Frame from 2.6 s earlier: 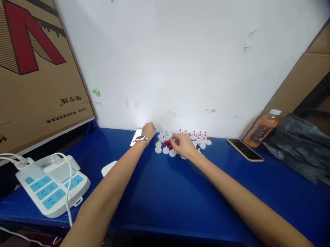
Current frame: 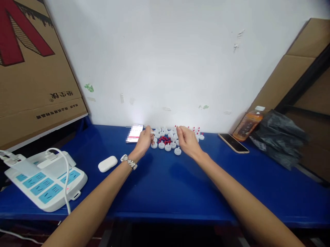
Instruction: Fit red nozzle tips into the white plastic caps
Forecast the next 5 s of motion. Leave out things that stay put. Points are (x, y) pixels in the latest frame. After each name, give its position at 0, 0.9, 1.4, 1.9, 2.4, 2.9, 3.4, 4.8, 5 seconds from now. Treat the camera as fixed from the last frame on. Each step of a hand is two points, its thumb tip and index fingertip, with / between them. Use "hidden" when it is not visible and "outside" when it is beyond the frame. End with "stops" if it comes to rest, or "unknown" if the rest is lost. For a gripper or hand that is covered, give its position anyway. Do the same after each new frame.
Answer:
white plastic nozzle cap: hidden (163, 134) (154, 131) (153, 135) (158, 131) hidden hidden hidden hidden
white plastic nozzle cap: hidden hidden hidden hidden hidden (199, 136) (201, 135) hidden (189, 139)
left hand: (153, 125)/(154, 135) (166, 138)/(162, 132) (156, 145)/(153, 142) (155, 150)/(150, 144) (159, 142)/(155, 142) (189, 139)/(187, 140) (190, 138)/(188, 138) (168, 130)/(166, 135) (170, 134)/(169, 134)
right hand: (177, 129)/(178, 139) (166, 133)/(167, 134) (156, 128)/(155, 129) (154, 132)/(152, 132) (188, 131)/(186, 131) (197, 140)/(198, 134) (198, 136)/(200, 135) unknown

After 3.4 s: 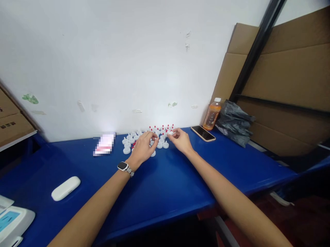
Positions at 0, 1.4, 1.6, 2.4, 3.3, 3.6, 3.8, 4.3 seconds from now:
white plastic nozzle cap: (170, 133) hidden (157, 140) (158, 149) (164, 145) (164, 145) (164, 145) hidden
white plastic nozzle cap: hidden hidden hidden hidden hidden hidden (163, 137) (157, 141)
left hand: (158, 139)/(158, 139) (137, 135)/(136, 140) (141, 138)/(140, 138) (154, 153)/(151, 150) (156, 149)/(153, 149) (156, 148)/(153, 150) (155, 147)/(152, 151) (150, 140)/(150, 145)

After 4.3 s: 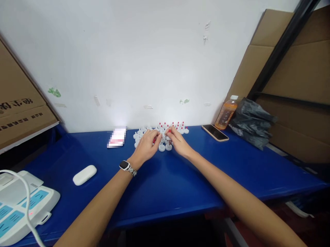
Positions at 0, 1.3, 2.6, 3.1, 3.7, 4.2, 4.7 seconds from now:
white plastic nozzle cap: (168, 137) (164, 135) (174, 145) (174, 144) (174, 144) (174, 144) hidden
white plastic nozzle cap: hidden hidden hidden hidden hidden (179, 130) (169, 137)
left hand: (162, 136)/(161, 140) (162, 130)/(160, 142) (166, 145)/(164, 142) (167, 145)/(167, 141) (172, 145)/(172, 147) (171, 144)/(171, 146) (165, 136)/(163, 137)
right hand: (168, 133)/(167, 135) (160, 135)/(162, 139) (172, 142)/(175, 143) (176, 138)/(175, 136) (174, 133)/(174, 133) (176, 129)/(176, 130) (165, 137)/(166, 138)

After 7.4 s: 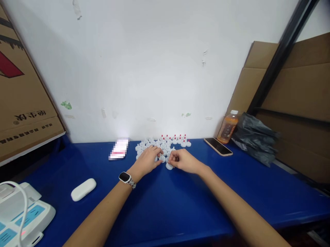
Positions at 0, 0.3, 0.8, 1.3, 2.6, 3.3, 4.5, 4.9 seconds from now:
white plastic nozzle cap: hidden hidden hidden (176, 141) (166, 154) hidden (167, 154) hidden
left hand: (162, 160)/(164, 156) (161, 157)/(163, 154) (166, 159)/(169, 147) (168, 155)/(170, 145) (161, 151)/(160, 157) (164, 147)/(166, 155) (166, 151)/(166, 152) (163, 156)/(164, 159)
right hand: (169, 163)/(170, 165) (170, 159)/(169, 159) (167, 155)/(168, 144) (175, 144)/(174, 138) (162, 156)/(162, 153) (166, 149)/(164, 149) (168, 148)/(164, 150) (174, 147)/(174, 147)

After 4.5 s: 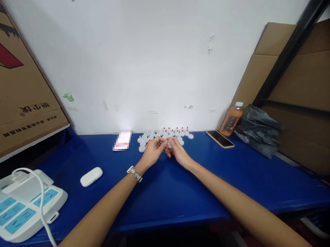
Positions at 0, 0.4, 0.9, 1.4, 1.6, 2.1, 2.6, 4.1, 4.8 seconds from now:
white plastic nozzle cap: hidden hidden hidden (171, 128) (168, 138) (170, 143) (171, 148) (160, 165) (171, 153)
left hand: (168, 142)/(168, 144) (166, 148)/(166, 150) (166, 145)/(165, 147) (166, 143)/(165, 147) (166, 141)/(166, 145) (170, 148)/(168, 151) (169, 145)/(168, 149) (156, 137)/(155, 139) (167, 145)/(166, 145)
right hand: (170, 139)/(166, 142) (176, 139)/(176, 139) (173, 130)/(173, 129) (174, 125)/(174, 126) (171, 134)/(168, 135) (170, 135)/(167, 136) (169, 136)/(172, 151) (154, 165)/(157, 168) (175, 133)/(177, 135)

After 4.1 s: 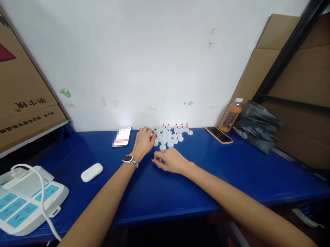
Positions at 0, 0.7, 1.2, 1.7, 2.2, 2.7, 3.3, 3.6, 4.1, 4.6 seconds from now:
white plastic nozzle cap: (160, 161) (170, 149) stops
white plastic nozzle cap: hidden hidden (166, 129) (168, 128) (173, 136) (168, 135) (171, 135) (172, 135) (166, 137) (165, 139)
left hand: (155, 134)/(155, 135) (166, 141)/(166, 141) (161, 140)/(162, 142) (164, 138)/(164, 139) (170, 141)/(172, 140) (167, 138)/(166, 144) (151, 125)/(153, 136) (156, 131)/(155, 133) (160, 137)/(159, 140) (162, 144)/(162, 146)
right hand: (154, 161)/(157, 164) (175, 129)/(176, 131) (165, 126)/(166, 127) (172, 124)/(170, 126) (174, 128)/(171, 124) (168, 132)/(166, 137) (173, 133)/(171, 134) (170, 135)/(167, 133) (169, 135)/(166, 134) (168, 137)/(166, 138)

